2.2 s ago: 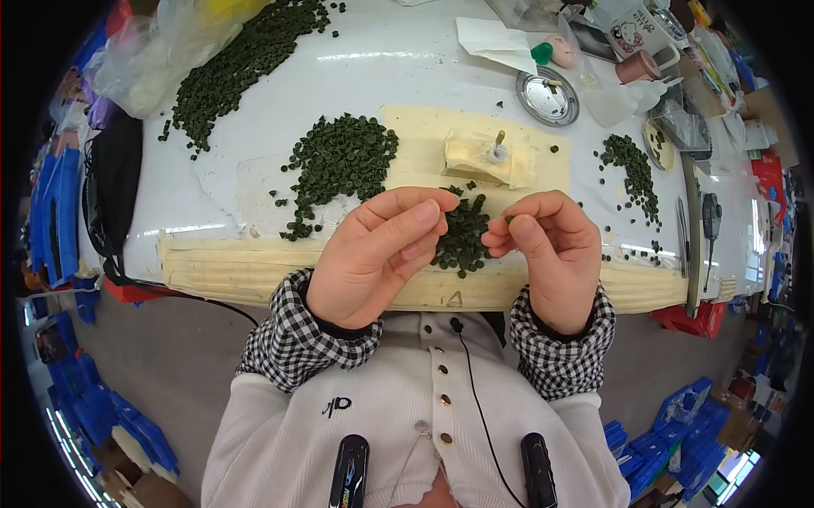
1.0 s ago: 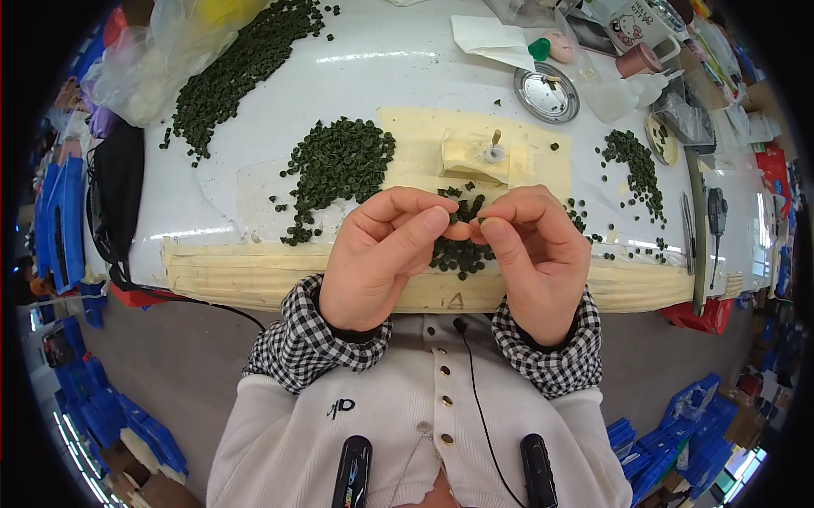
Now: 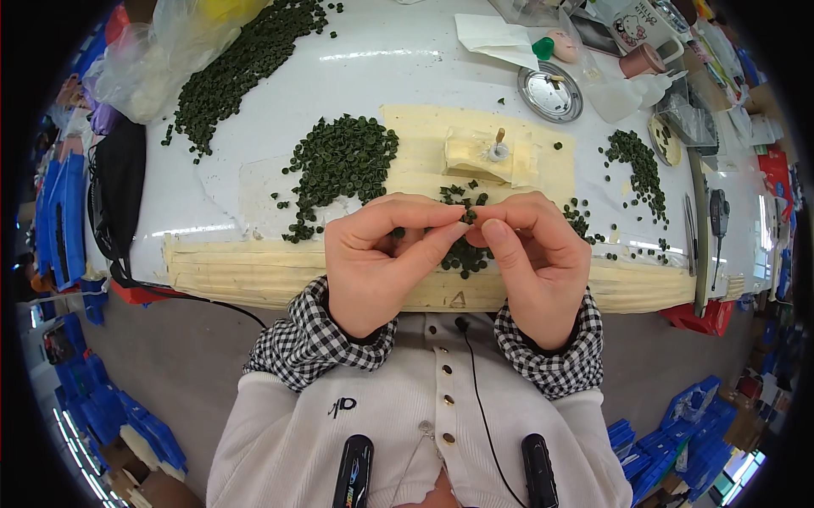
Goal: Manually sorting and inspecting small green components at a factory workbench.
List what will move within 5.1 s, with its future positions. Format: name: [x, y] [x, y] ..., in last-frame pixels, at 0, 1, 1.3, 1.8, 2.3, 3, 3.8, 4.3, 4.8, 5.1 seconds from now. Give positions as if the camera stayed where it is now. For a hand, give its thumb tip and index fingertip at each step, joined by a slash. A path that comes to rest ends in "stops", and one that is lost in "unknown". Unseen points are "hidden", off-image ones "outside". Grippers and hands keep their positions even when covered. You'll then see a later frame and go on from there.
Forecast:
left hand: [446, 235]/[449, 217] [446, 227]/[448, 199] [447, 231]/[453, 203] [447, 237]/[450, 220] [450, 244]/[450, 227] [453, 240]/[453, 223] [453, 237]/[456, 223] [448, 240]/[450, 223] [442, 235]/[444, 218] [441, 227]/[443, 210]
right hand: [484, 228]/[479, 211] [478, 248]/[472, 215] [479, 248]/[474, 214] [487, 239]/[486, 213] [483, 236]/[487, 218] [484, 235]/[485, 215] [485, 249]/[478, 220] [485, 247]/[478, 218] [518, 212]/[520, 176] [512, 142]/[518, 129]

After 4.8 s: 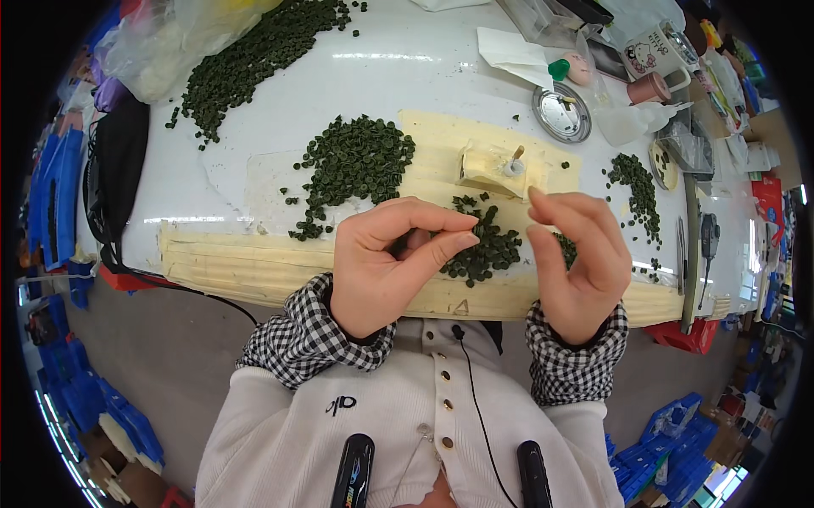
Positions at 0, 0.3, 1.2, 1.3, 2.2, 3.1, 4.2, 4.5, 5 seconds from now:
needle applicator with tan handle: [518, 154] [518, 154] [522, 200] [521, 201] [519, 154] stops
right hand: [530, 227]/[537, 193] [529, 159]/[536, 147] [527, 198]/[511, 191] [526, 198]/[510, 191] [523, 230]/[520, 200] [485, 263]/[476, 223] [488, 258]/[477, 221] [493, 255]/[483, 217] [494, 253]/[482, 219]

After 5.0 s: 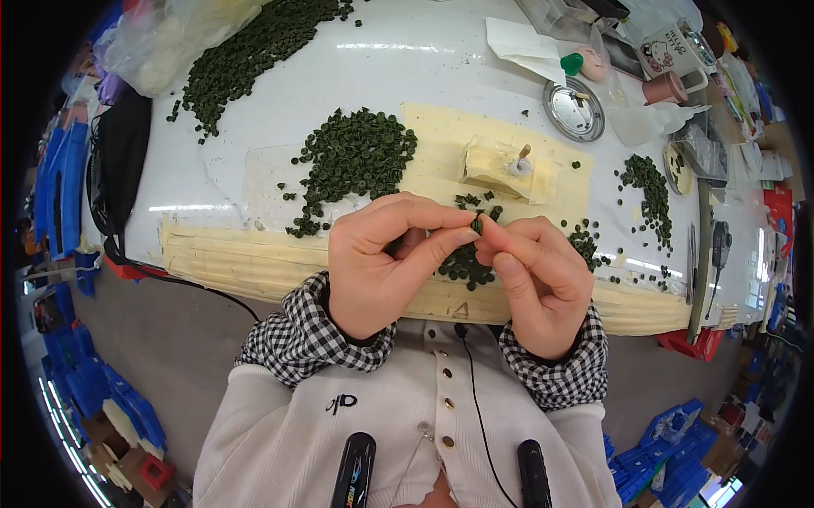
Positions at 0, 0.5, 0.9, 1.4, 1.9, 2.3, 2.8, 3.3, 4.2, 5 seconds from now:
small dark green component: hidden hidden hidden hidden [444, 223] [462, 233] [477, 231] [479, 235] [481, 216] [479, 223]
tiny dark green disc: hidden hidden hidden hidden [508, 243] [495, 244] [484, 238] hidden hidden hidden
left hand: [456, 238]/[463, 214] [443, 243]/[449, 224] [360, 174]/[378, 146] [389, 193]/[430, 183] [418, 209]/[457, 210] [437, 216]/[466, 228] [454, 220]/[476, 232] [458, 217]/[475, 232] [464, 233]/[470, 204] [455, 237]/[462, 216]
right hand: [496, 257]/[484, 221] [594, 225]/[599, 213] [568, 226]/[576, 222] [573, 226]/[582, 221] [516, 257]/[515, 233] [491, 258]/[497, 238] [488, 247]/[498, 233] [490, 246]/[501, 229] [486, 251]/[492, 217] [491, 257]/[485, 225]

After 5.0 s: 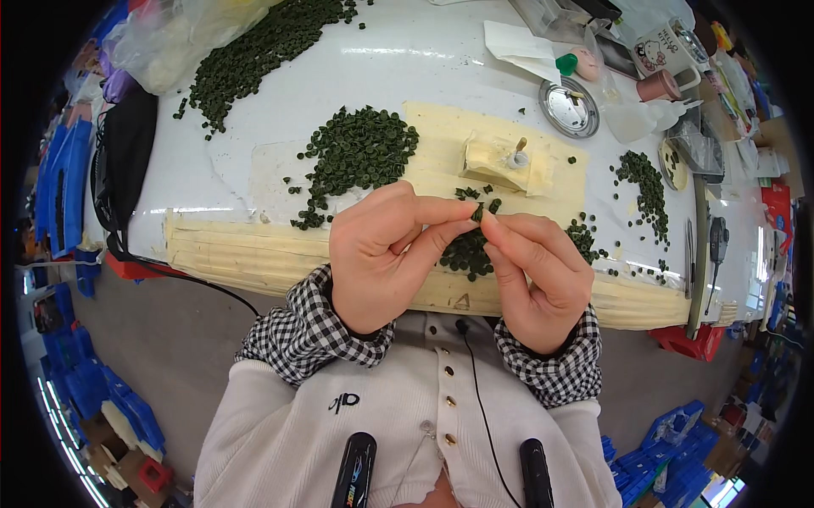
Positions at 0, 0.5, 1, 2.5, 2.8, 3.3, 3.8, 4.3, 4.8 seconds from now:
right hand: [491, 247]/[485, 214] [547, 175]/[555, 148] [526, 155]/[534, 149] [490, 226]/[489, 205] [488, 225]/[490, 206] [490, 230]/[491, 205] [490, 227]/[490, 202] [488, 225]/[494, 206] [488, 228]/[494, 209]

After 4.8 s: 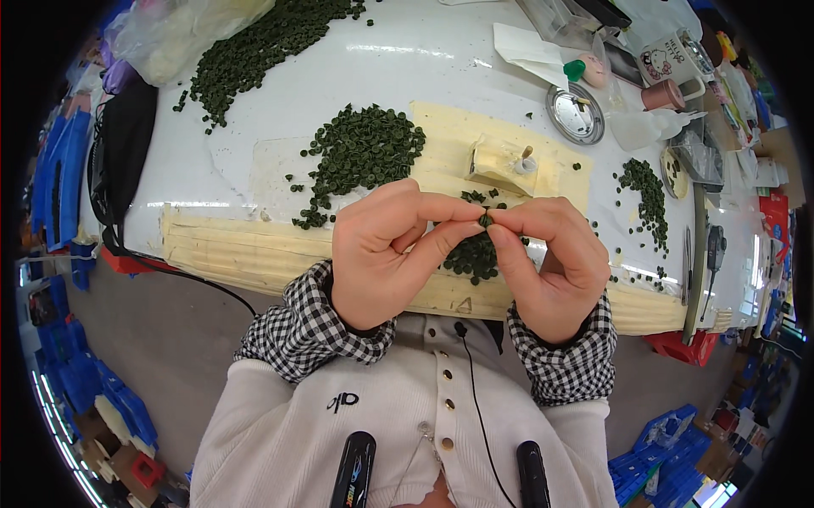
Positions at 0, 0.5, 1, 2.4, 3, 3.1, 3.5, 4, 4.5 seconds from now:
left hand: [460, 230]/[467, 212] [456, 234]/[465, 215] [454, 230]/[463, 207] [459, 255]/[480, 233] [451, 247]/[471, 236] [451, 247]/[471, 236] [455, 253]/[476, 230] [462, 251]/[481, 228] [458, 255]/[487, 237]
right hand: [494, 233]/[501, 215] [499, 239]/[502, 221] [561, 258]/[569, 250] [504, 256]/[511, 237] [503, 257]/[511, 241] [503, 257]/[510, 241] [502, 257]/[509, 237] [527, 254]/[531, 235] [506, 258]/[507, 247]

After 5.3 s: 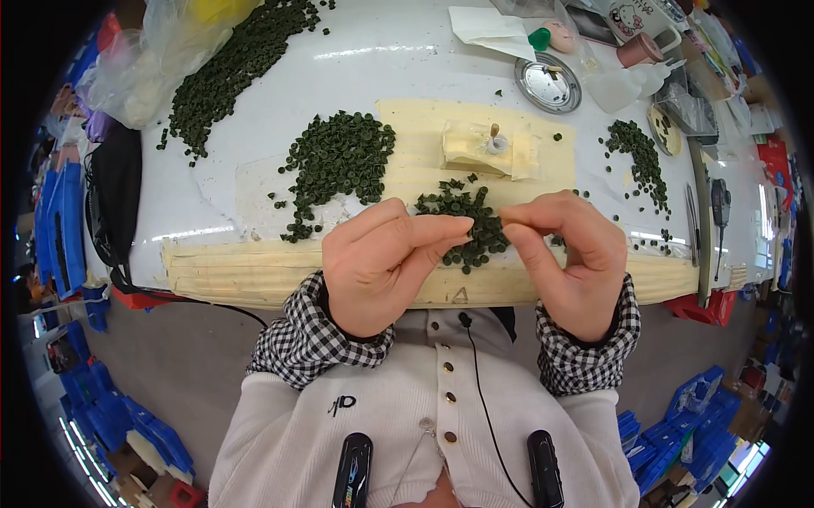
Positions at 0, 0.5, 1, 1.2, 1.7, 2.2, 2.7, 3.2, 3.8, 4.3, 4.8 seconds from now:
needle applicator with tan handle: [493, 131] [493, 131] [493, 131] [493, 131] [493, 131] [493, 131] [493, 131] [493, 131] [493, 131] [527, 187] [502, 199]
small dark green component: [472, 231] [463, 219] [470, 234] [475, 236] [476, 233] [472, 218] [470, 220] [470, 221] [467, 213] [469, 217] hidden
tiny dark green disc: hidden [540, 237] [506, 233] [497, 226] [486, 231] hidden hidden hidden hidden hidden hidden
right hand: [515, 229]/[514, 217] [550, 243]/[556, 233] [509, 244]/[505, 223] [503, 233]/[490, 217] [484, 243]/[480, 220] [477, 249]/[476, 219] [482, 252]/[477, 219] [482, 252]/[476, 223] [519, 144]/[525, 117] [527, 176]/[536, 167] [506, 199]/[499, 186]

